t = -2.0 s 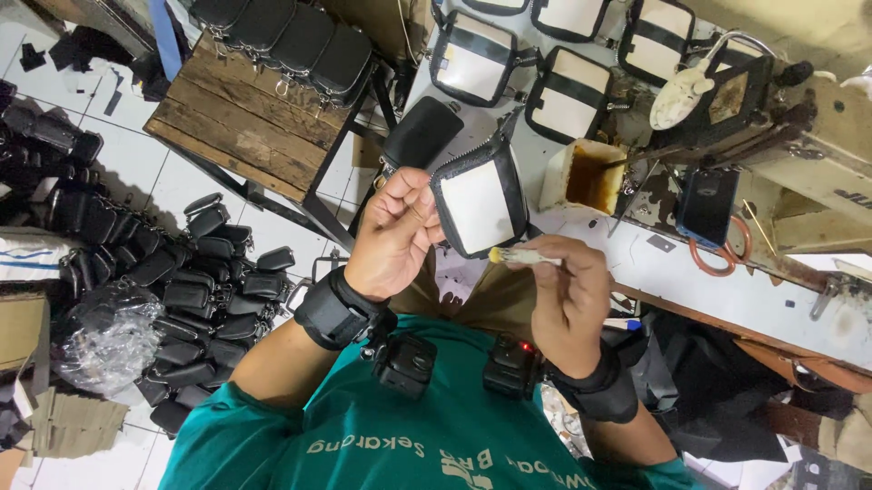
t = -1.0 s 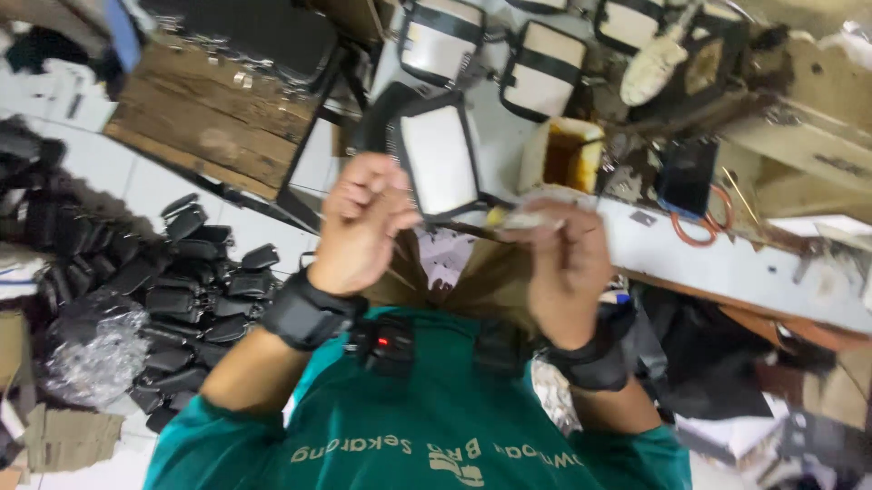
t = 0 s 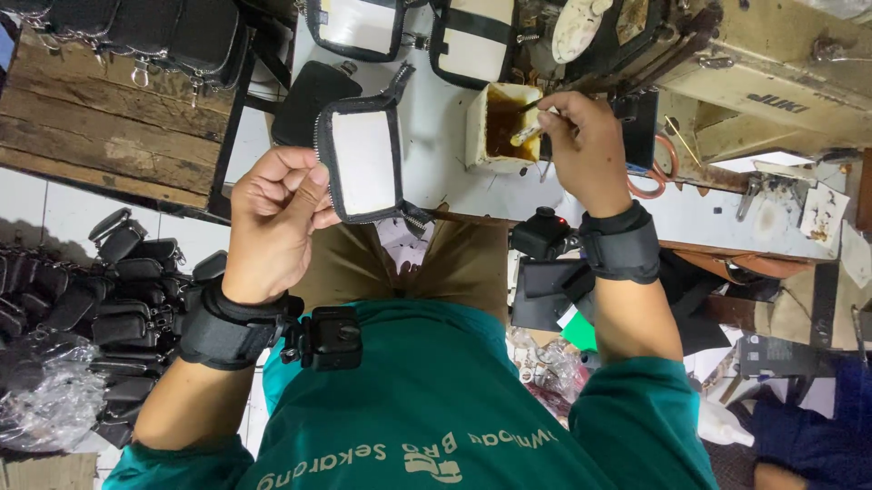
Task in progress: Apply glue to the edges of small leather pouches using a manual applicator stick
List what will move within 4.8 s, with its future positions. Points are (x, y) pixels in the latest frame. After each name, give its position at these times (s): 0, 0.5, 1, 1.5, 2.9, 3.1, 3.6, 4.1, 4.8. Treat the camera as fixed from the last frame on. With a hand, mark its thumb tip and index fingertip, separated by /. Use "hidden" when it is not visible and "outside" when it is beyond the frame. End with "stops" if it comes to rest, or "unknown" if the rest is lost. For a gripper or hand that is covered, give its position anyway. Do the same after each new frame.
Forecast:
white-paneled pouch with black zipper edging: (362, 161) (384, 160) (403, 173) (403, 183) (400, 181) (402, 187) (394, 189) (395, 190) (401, 205)
glue applicator stick: (531, 129) (584, 97) (444, 143) (406, 136) (378, 235) (381, 238) (399, 247) (406, 249) (422, 193)
left hand: (319, 166)/(319, 166) (347, 168)/(342, 166) (358, 176)/(363, 176) (362, 184)/(369, 185) (368, 178)/(372, 186) (371, 182)/(376, 187) (365, 179)/(367, 178) (361, 176)/(364, 179) (367, 188)/(379, 191)
right hand: (535, 118)/(534, 112) (613, 85)/(610, 80) (464, 127)/(457, 119) (422, 129)/(418, 115) (405, 223)/(389, 230) (419, 222)/(393, 239) (415, 255)/(410, 257) (418, 257)/(416, 261) (450, 208)/(427, 208)

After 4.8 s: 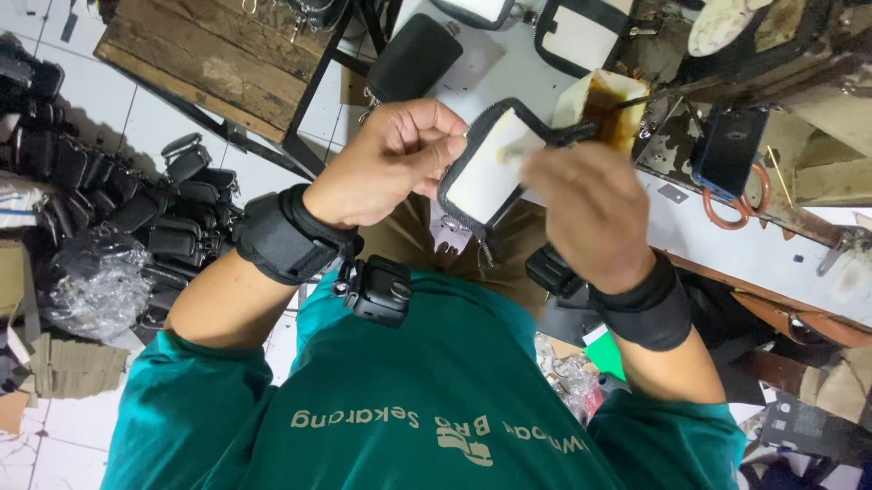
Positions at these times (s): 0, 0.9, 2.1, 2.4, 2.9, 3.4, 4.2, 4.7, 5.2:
white-paneled pouch with black zipper edging: (492, 165) (486, 162) (543, 85) (521, 91) (512, 96) (496, 98) (449, 94) (460, 105) (467, 109)
glue applicator stick: (518, 157) (531, 142) (545, 143) (522, 150) (520, 160) (566, 154) (624, 121) (638, 139) (660, 113)
left hand: (463, 140)/(473, 146) (449, 137)/(461, 142) (459, 168)/(489, 163) (462, 138)/(462, 124) (440, 127)/(453, 129) (425, 116)/(432, 124) (385, 115)/(384, 122) (395, 118)/(400, 126) (405, 125)/(408, 130)
right hand: (543, 178)/(520, 173) (563, 158)/(531, 150) (576, 143)/(573, 135) (549, 154)/(547, 148) (552, 162)/(550, 154) (591, 153)/(587, 148) (631, 118)/(623, 114) (638, 132)/(630, 125) (669, 112)/(675, 95)

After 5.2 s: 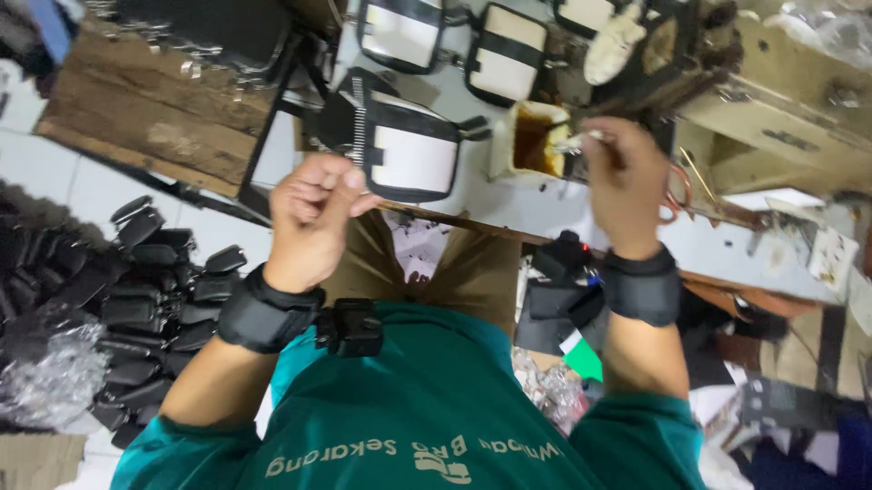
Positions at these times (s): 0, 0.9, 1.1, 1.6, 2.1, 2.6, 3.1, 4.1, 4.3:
white-paneled pouch with black zipper edging: (409, 154) (440, 170) (440, 171) (435, 174) (437, 183) (434, 179) (435, 185) (434, 188) (439, 191)
glue applicator stick: (578, 140) (444, 145) (444, 145) (437, 160) (431, 173) (421, 194) (419, 200) (429, 187) (438, 173)
left hand: (354, 174)/(358, 177) (394, 193)/(400, 193) (397, 195)/(401, 196) (395, 192)/(399, 193) (394, 194)/(402, 195) (392, 186)/(400, 188) (395, 185)/(402, 192) (393, 187)/(402, 195) (393, 191)/(402, 199)
right hand: (585, 139)/(586, 124) (463, 139)/(458, 126) (461, 138)/(456, 126) (450, 153)/(447, 142) (441, 172)/(438, 161) (428, 194)/(424, 187) (430, 201)/(424, 199) (451, 196)/(433, 194) (462, 179)/(445, 177)

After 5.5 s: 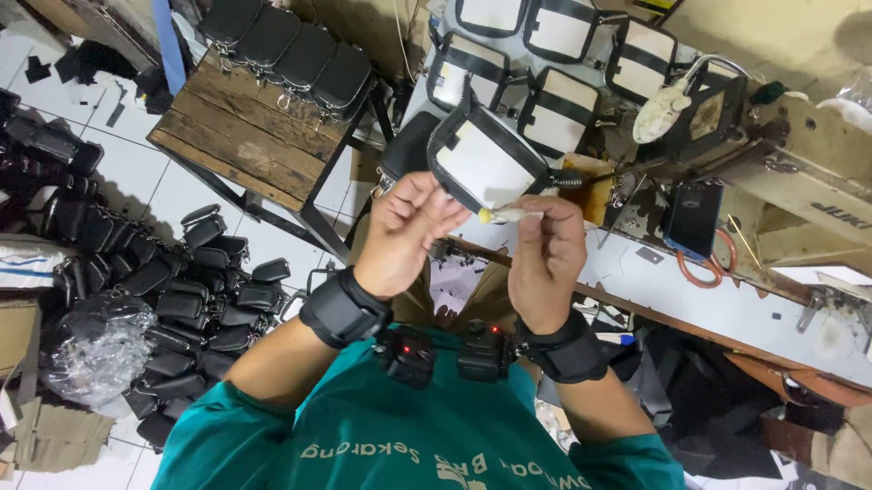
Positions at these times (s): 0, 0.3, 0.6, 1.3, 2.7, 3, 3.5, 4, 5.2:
white-paneled pouch with black zipper edging: (486, 162) (462, 167) (440, 182) (458, 208) (488, 225) (487, 227) (484, 225) (480, 219) (475, 225)
glue applicator stick: (508, 215) (503, 234) (597, 198) (591, 198) (503, 192) (495, 196) (483, 217) (473, 242) (461, 265)
left hand: (441, 194)/(450, 191) (420, 180)/(426, 180) (397, 187)/(398, 183) (426, 202)/(430, 203) (460, 214)/(465, 218) (461, 218)/(466, 220) (456, 216)/(463, 218) (454, 210)/(461, 213) (459, 206)/(456, 212)
right hand: (537, 216)/(531, 211) (519, 229)/(519, 223) (611, 200)/(610, 192) (601, 190)/(601, 184) (521, 189)/(518, 176) (513, 195)/(507, 183) (500, 216)/(493, 212) (487, 243)/(477, 237) (492, 265)/(471, 272)

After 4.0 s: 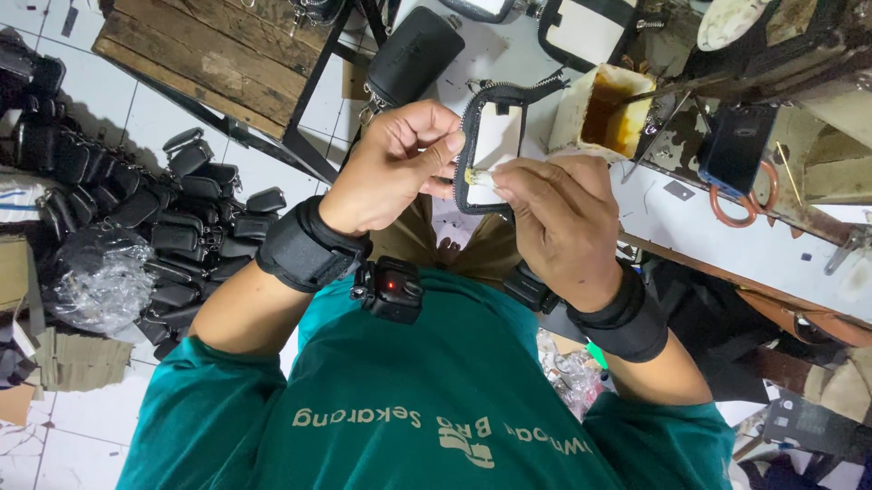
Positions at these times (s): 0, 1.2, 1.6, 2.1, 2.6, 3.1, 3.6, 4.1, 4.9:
white-paneled pouch with black zipper edging: (493, 147) (486, 155) (483, 155) (486, 153) (482, 150) (475, 147) (475, 148) (485, 170) (475, 176)
glue applicator stick: (485, 178) (469, 206) (476, 210) (474, 211) (486, 212) (500, 213) (500, 213) (503, 165) (514, 182)
left hand: (461, 136)/(470, 140) (467, 131)/(463, 139) (461, 130)/(462, 140) (461, 130)/(465, 138) (453, 127)/(455, 134) (445, 128)/(444, 129) (445, 127)/(446, 129) (463, 148)/(464, 158) (446, 155)/(450, 161)
right hand: (503, 179)/(490, 171) (508, 206)/(482, 214) (502, 219)/(485, 222) (503, 215)/(486, 221) (501, 225)/(495, 226) (512, 229)/(507, 230) (513, 231)/(508, 234) (529, 176)/(512, 181) (527, 196)/(514, 188)

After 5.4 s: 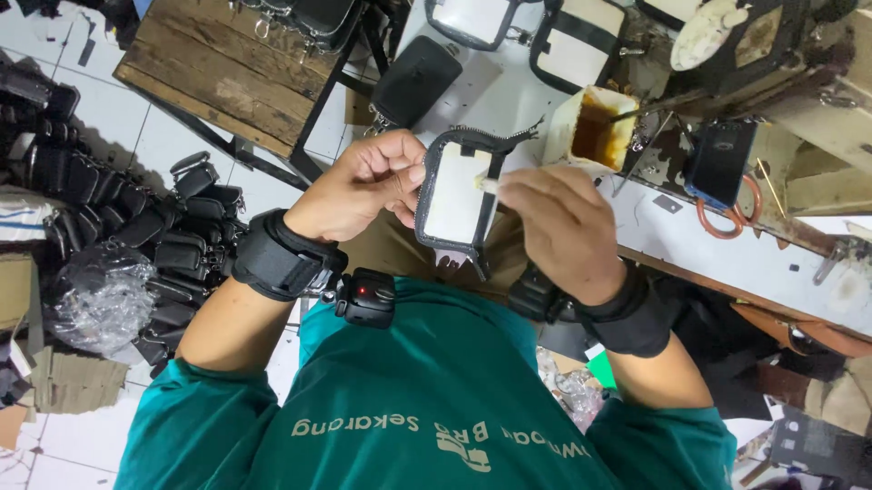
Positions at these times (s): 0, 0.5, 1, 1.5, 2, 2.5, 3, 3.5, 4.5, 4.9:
white-paneled pouch with black zipper edging: (458, 192) (355, 129) (158, 89) (186, 72) (201, 68) (195, 67) (180, 57) (155, 39) stops
glue applicator stick: (493, 185) (549, 169) (503, 187) (492, 185) (477, 182) (495, 186) (503, 185) (540, 167) (668, 128) (596, 109)
black leather zip pouch: (416, 80) (416, 80) (416, 80) (416, 80) (416, 80) (416, 80) (416, 80) (416, 80) (485, 143) (496, 191)
left hand: (427, 172)/(431, 178) (321, 133)/(326, 126) (140, 113)/(141, 117) (173, 111)/(169, 105) (180, 98)/(181, 96) (170, 98)/(164, 102) (161, 99)/(170, 97) (240, 74)/(245, 84) (464, 184)/(472, 94) (455, 208)/(492, 146)
right hand: (515, 193)/(493, 188) (570, 177)/(576, 176) (527, 191)/(523, 183) (515, 187)/(510, 176) (497, 184)/(492, 175) (516, 190)/(512, 181) (525, 191)/(520, 181) (555, 170)/(560, 162) (596, 197)/(668, 146) (510, 201)/(607, 126)

